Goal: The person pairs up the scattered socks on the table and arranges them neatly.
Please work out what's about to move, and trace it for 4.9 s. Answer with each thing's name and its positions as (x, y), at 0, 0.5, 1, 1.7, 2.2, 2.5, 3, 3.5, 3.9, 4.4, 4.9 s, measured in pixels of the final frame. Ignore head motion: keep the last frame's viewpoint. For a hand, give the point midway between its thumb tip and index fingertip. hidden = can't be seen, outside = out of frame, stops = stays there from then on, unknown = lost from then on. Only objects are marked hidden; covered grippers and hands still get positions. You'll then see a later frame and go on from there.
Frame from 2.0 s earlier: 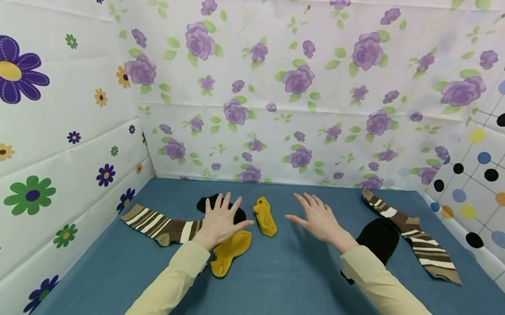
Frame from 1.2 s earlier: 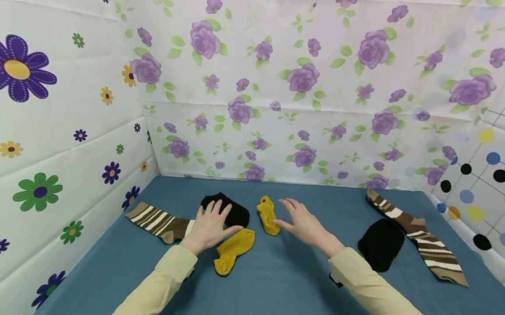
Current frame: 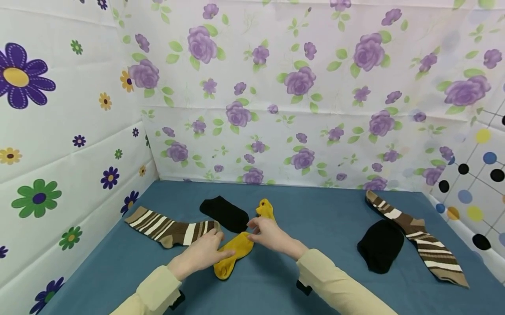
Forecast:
yellow ankle sock: (236, 250) (236, 250) (236, 251) (237, 252) (236, 250) (239, 247) (245, 240) (252, 238) (259, 237) (267, 237) (275, 237)
left hand: (228, 246) (224, 257) (224, 259) (227, 257) (223, 249) (225, 243) (230, 236) (237, 233) (243, 232) (252, 231) (258, 231)
right hand: (244, 230) (242, 232) (244, 234) (246, 237) (249, 236) (252, 234) (258, 232) (266, 230) (272, 231) (281, 231) (287, 232)

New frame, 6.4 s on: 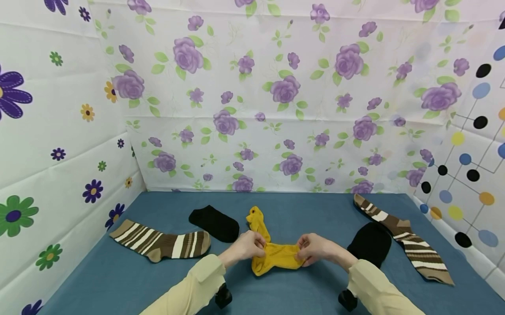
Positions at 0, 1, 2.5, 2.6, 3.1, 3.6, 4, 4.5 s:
left hand: (262, 249) (261, 251) (250, 235) (250, 235) (255, 235) (249, 226) (244, 220) (248, 218)
right hand: (292, 251) (292, 252) (288, 243) (287, 242) (285, 241) (279, 240) (271, 238) (263, 235)

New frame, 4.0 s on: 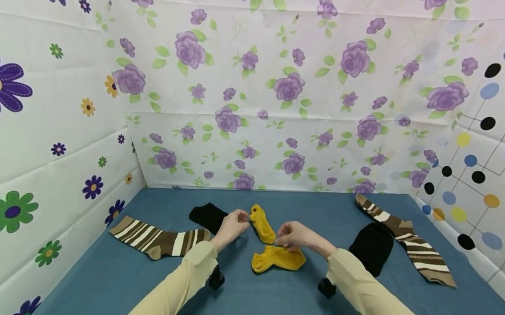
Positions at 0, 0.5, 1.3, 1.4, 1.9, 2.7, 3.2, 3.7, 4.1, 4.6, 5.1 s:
yellow ankle sock: (262, 224) (262, 224) (264, 227) (265, 227) (267, 229) (266, 230) (272, 231) (272, 231) (273, 230) (276, 223) (278, 222)
left hand: (246, 218) (250, 216) (250, 221) (250, 222) (247, 216) (253, 214) (255, 221) stops
right hand: (273, 237) (265, 234) (269, 232) (270, 231) (273, 233) (270, 239) (281, 234) (282, 237) (283, 235) (286, 222) (288, 217)

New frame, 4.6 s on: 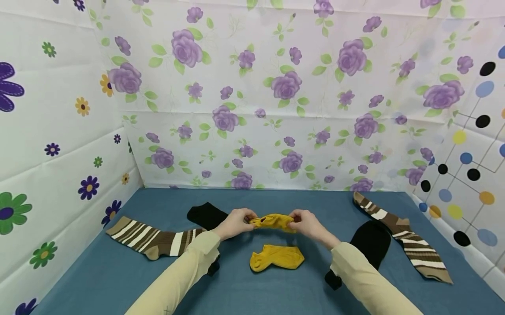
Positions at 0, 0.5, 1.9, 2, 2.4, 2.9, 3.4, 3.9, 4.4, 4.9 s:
yellow ankle sock: (274, 222) (276, 220) (278, 245) (278, 246) (277, 250) (277, 252) (277, 254) stops
left hand: (254, 221) (256, 220) (257, 240) (256, 242) (256, 246) (256, 248) (254, 252) (256, 242) (265, 253) (265, 257)
right hand: (283, 221) (286, 216) (287, 234) (287, 235) (288, 239) (288, 241) (288, 242) (286, 233) (281, 244) (282, 254)

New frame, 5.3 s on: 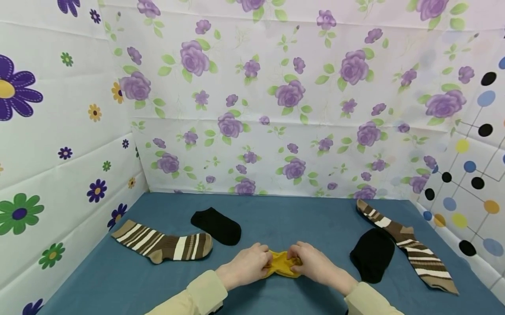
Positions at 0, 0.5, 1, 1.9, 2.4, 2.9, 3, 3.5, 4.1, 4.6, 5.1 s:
yellow ankle sock: (281, 262) (281, 262) (281, 254) (282, 237) (282, 230) (280, 224) (280, 223) (280, 218) (279, 215) stops
left hand: (265, 266) (265, 262) (266, 251) (269, 231) (269, 225) (266, 222) (266, 223) (265, 221) (266, 217) stops
right hand: (284, 262) (285, 260) (286, 252) (286, 235) (285, 227) (284, 221) (284, 220) (284, 215) (284, 212) stops

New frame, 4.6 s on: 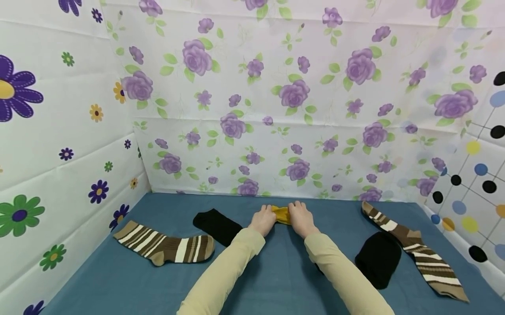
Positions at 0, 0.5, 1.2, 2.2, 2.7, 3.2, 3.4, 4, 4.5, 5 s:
left hand: (269, 217) (268, 218) (267, 217) (290, 236) (309, 239) (317, 240) (321, 242) (335, 252) (343, 255) (345, 256)
right hand: (287, 211) (285, 212) (290, 210) (315, 213) (332, 216) (350, 223) (354, 226) (369, 229) (375, 230) (375, 232)

